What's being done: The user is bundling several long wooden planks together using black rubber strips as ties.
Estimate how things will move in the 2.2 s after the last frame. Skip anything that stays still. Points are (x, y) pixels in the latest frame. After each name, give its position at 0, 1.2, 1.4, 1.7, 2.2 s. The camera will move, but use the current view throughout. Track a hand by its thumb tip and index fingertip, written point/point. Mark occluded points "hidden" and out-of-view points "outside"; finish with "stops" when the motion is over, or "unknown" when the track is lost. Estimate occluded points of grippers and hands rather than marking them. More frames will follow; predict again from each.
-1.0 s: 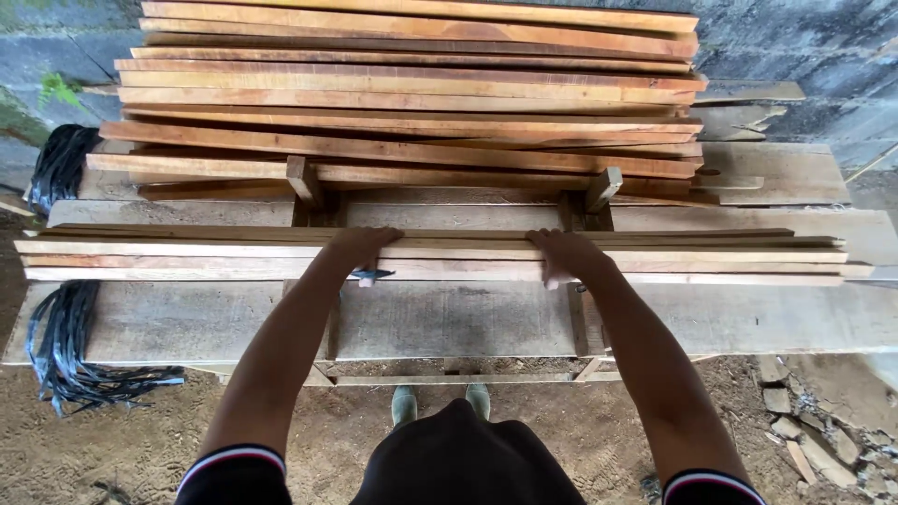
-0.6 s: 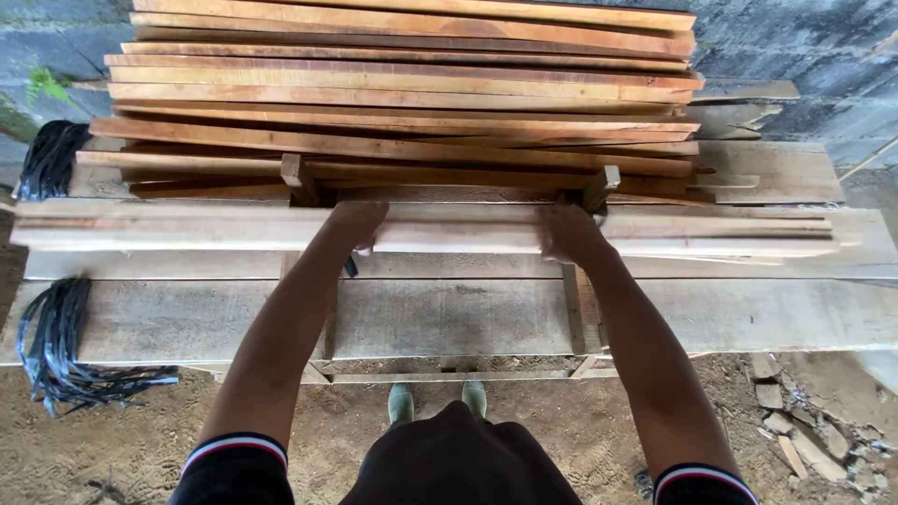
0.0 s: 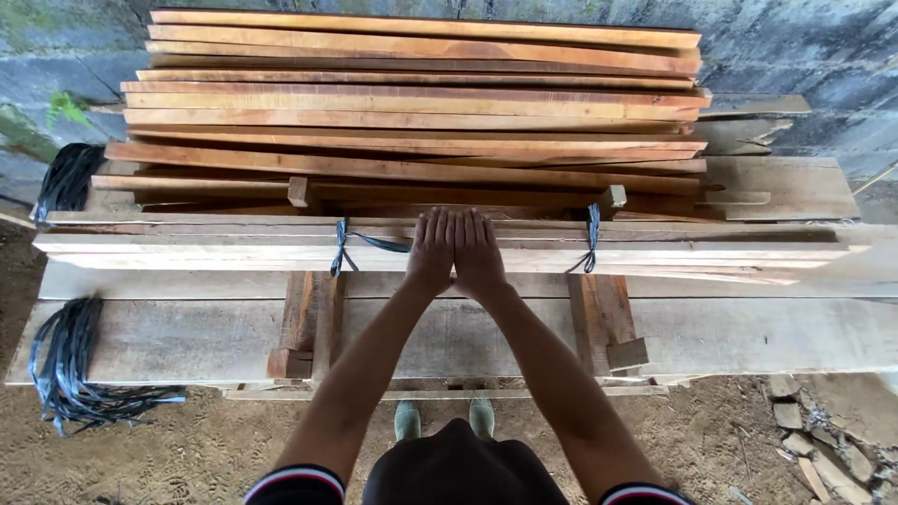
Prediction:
tied bundle of long pale wooden planks: (449, 247) (454, 244) (452, 252) (449, 287) (450, 281)
left hand: (445, 267)/(455, 214) (413, 264)/(397, 225) (410, 275)/(398, 237) (405, 306)/(390, 270) (418, 281)/(405, 247)
right hand: (458, 274)/(453, 216) (523, 267)/(539, 225) (523, 277)/(540, 238) (529, 309)/(542, 272) (525, 289)/(539, 251)

